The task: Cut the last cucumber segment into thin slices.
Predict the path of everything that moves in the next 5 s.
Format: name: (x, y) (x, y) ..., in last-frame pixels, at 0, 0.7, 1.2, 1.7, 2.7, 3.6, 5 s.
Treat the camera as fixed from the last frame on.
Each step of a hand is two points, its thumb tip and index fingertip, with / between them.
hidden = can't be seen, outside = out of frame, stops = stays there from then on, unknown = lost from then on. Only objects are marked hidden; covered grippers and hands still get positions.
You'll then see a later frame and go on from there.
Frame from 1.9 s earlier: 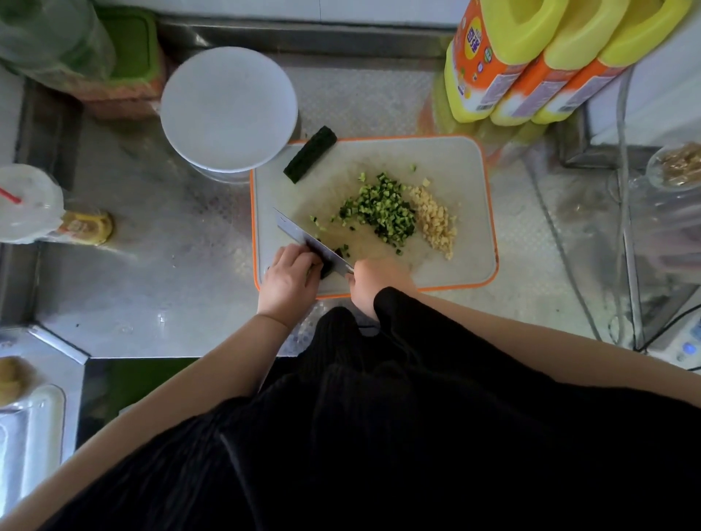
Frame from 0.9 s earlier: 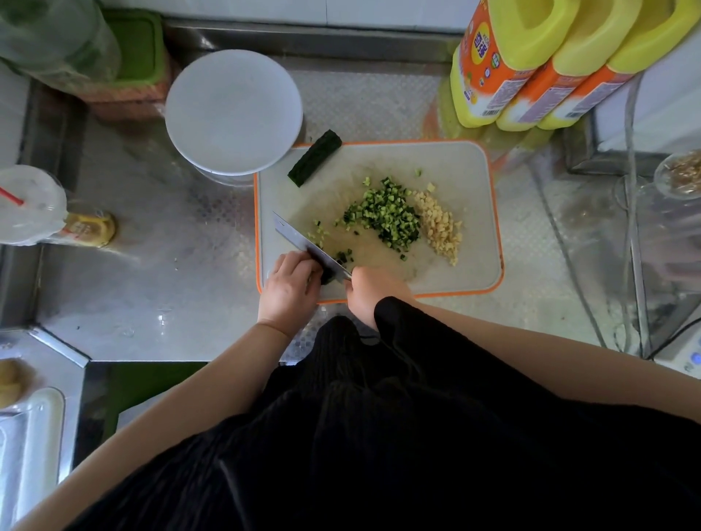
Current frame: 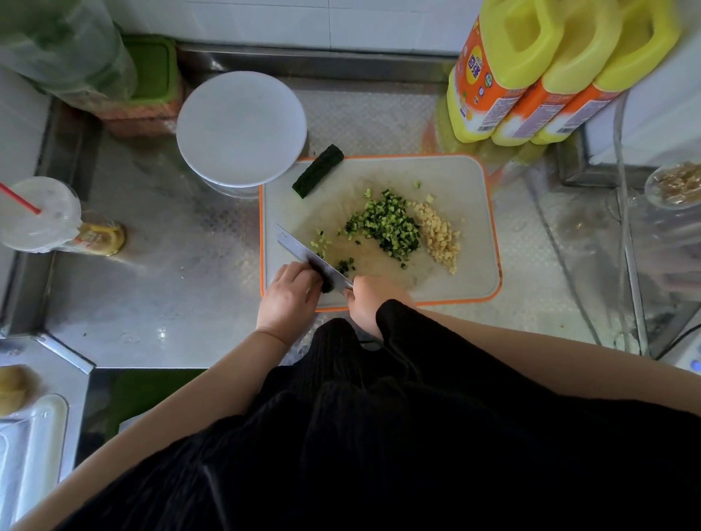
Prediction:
steel kitchen cleaver: (313, 257) (318, 242) (303, 255) (310, 243) (316, 243) (303, 251) (371, 250)
left hand: (317, 281)/(316, 283) (314, 282)/(314, 280) (313, 282)/(314, 284) (311, 285)/(308, 283) (309, 289)/(309, 289) (307, 294)/(305, 289) (325, 258)/(334, 222)
right hand: (350, 288)/(358, 296) (350, 276)/(364, 286) (342, 289)/(349, 296) (341, 276)/(358, 289) (343, 274)/(356, 287) (336, 280)/(350, 286) (402, 261)/(415, 265)

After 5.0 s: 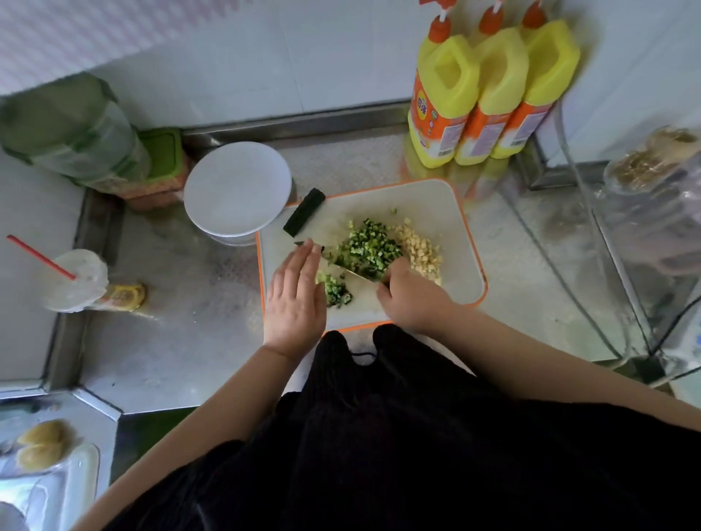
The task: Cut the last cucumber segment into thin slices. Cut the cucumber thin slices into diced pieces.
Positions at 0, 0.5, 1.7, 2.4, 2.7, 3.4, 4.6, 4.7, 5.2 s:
steel kitchen cleaver: (353, 270) (346, 294) (403, 266) (319, 282) (305, 297) (357, 252) (368, 237) (363, 243) (370, 271)
left hand: (311, 283)/(314, 249) (369, 317)/(393, 270) (333, 277)/(343, 239) (260, 273)/(264, 230) (250, 277)/(253, 248) (277, 280)/(278, 256) (311, 292)/(316, 254) (310, 289)/(306, 244) (367, 291)/(409, 253)
right hand: (381, 276)/(396, 278) (394, 303)/(405, 285) (445, 305)/(454, 293) (361, 295)/(378, 303) (344, 308)/(355, 313) (382, 280)/(391, 292) (388, 262)/(405, 276) (399, 264)/(409, 273) (406, 299)/(415, 287)

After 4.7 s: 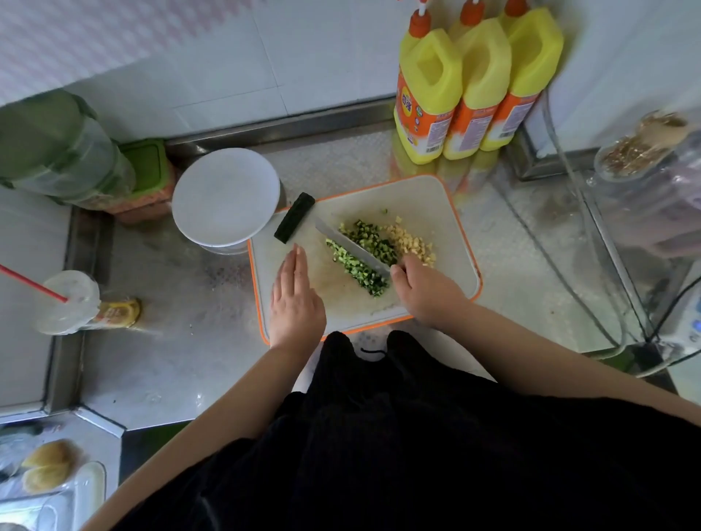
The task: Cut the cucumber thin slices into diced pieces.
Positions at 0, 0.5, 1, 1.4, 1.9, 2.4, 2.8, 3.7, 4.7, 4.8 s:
steel kitchen cleaver: (354, 247) (363, 275) (404, 269) (413, 248) (398, 242) (392, 234) (390, 232) (324, 263) (327, 267) (325, 268)
dark green cucumber segment: (294, 218) (294, 218) (294, 218) (294, 218) (294, 218) (294, 218) (295, 212) (318, 294) (330, 290) (328, 290)
left hand: (305, 296)/(297, 252) (362, 295)/(402, 255) (340, 257)/(366, 223) (353, 237)/(356, 233) (340, 257)/(361, 240) (346, 252)/(361, 252) (314, 211)/(307, 203) (307, 291)/(303, 289) (322, 288)/(316, 291) (321, 287)/(316, 291)
right hand: (391, 268)/(402, 275) (401, 302)/(409, 289) (441, 294)/(447, 291) (455, 290)/(468, 290) (441, 282)/(454, 283) (436, 271)/(448, 265) (428, 267)/(436, 263) (350, 294)/(357, 297) (355, 300)/(364, 310) (353, 301)/(364, 311)

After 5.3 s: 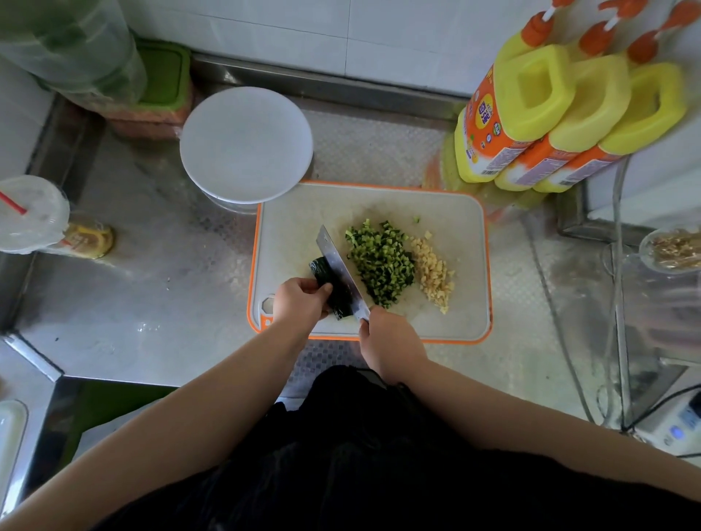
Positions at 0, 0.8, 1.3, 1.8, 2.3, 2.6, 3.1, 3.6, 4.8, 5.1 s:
right hand: (364, 315)/(371, 320) (359, 326)/(366, 321) (362, 310)/(368, 315) (361, 322)/(367, 327) (363, 323)/(370, 325) (363, 325)/(370, 325) (366, 330)/(368, 327) (356, 328)/(363, 322) (360, 320)/(367, 322) (361, 324)/(365, 321)

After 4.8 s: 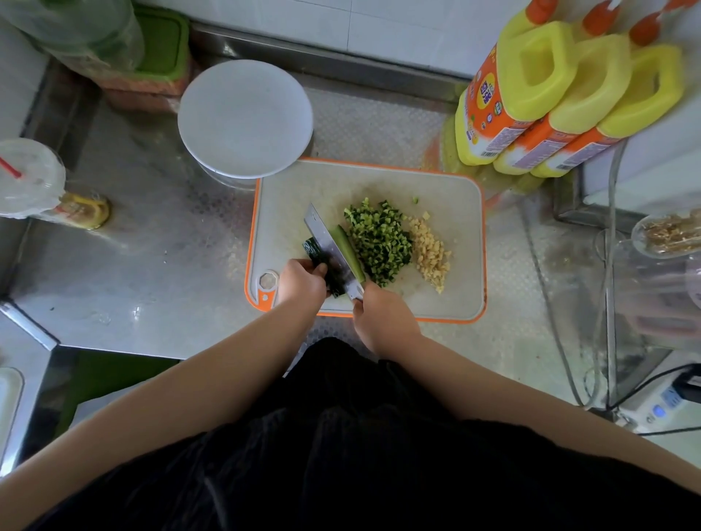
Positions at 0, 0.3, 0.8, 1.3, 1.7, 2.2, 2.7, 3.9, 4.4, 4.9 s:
right hand: (357, 296)/(364, 299) (358, 300)/(362, 297) (360, 308)/(362, 307) (354, 292)/(356, 292) (347, 306)/(343, 279) (359, 295)/(365, 304) (354, 281)/(360, 292) (355, 294)/(362, 300) stops

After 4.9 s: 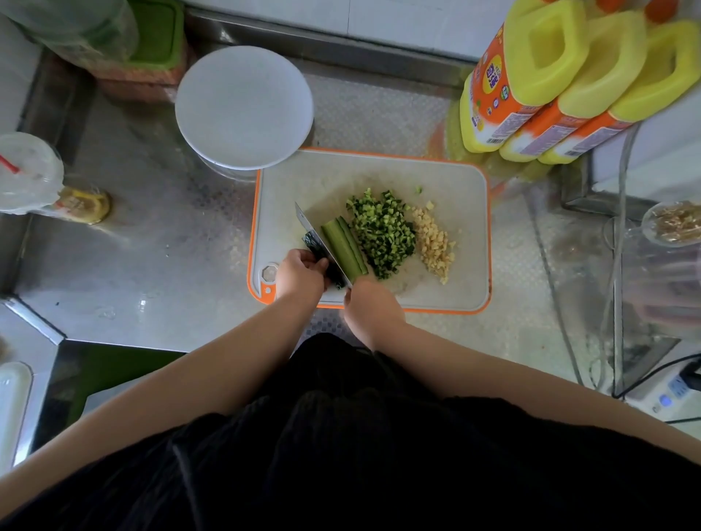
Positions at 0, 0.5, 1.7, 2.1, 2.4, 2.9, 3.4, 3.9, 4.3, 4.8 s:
steel kitchen cleaver: (323, 245) (327, 245) (332, 244) (320, 230) (328, 239) (332, 245) (330, 249) (332, 244) (327, 245) (318, 238)
left hand: (321, 258)/(315, 257) (321, 259)/(314, 257) (321, 260)/(315, 258) (322, 259)/(316, 257) (321, 259)/(316, 258) (319, 261)/(317, 257) (315, 262)/(315, 254) (322, 269)/(316, 246) (318, 272)/(312, 245) (315, 274)/(315, 248)
right hand: (356, 291)/(360, 292) (357, 292)/(360, 274) (357, 285)/(367, 303) (349, 274)/(352, 285) (354, 278)/(364, 291) (359, 284)/(371, 296) (358, 286)/(368, 295) (359, 287)/(368, 294) (356, 287)/(366, 293) (352, 285)/(356, 291)

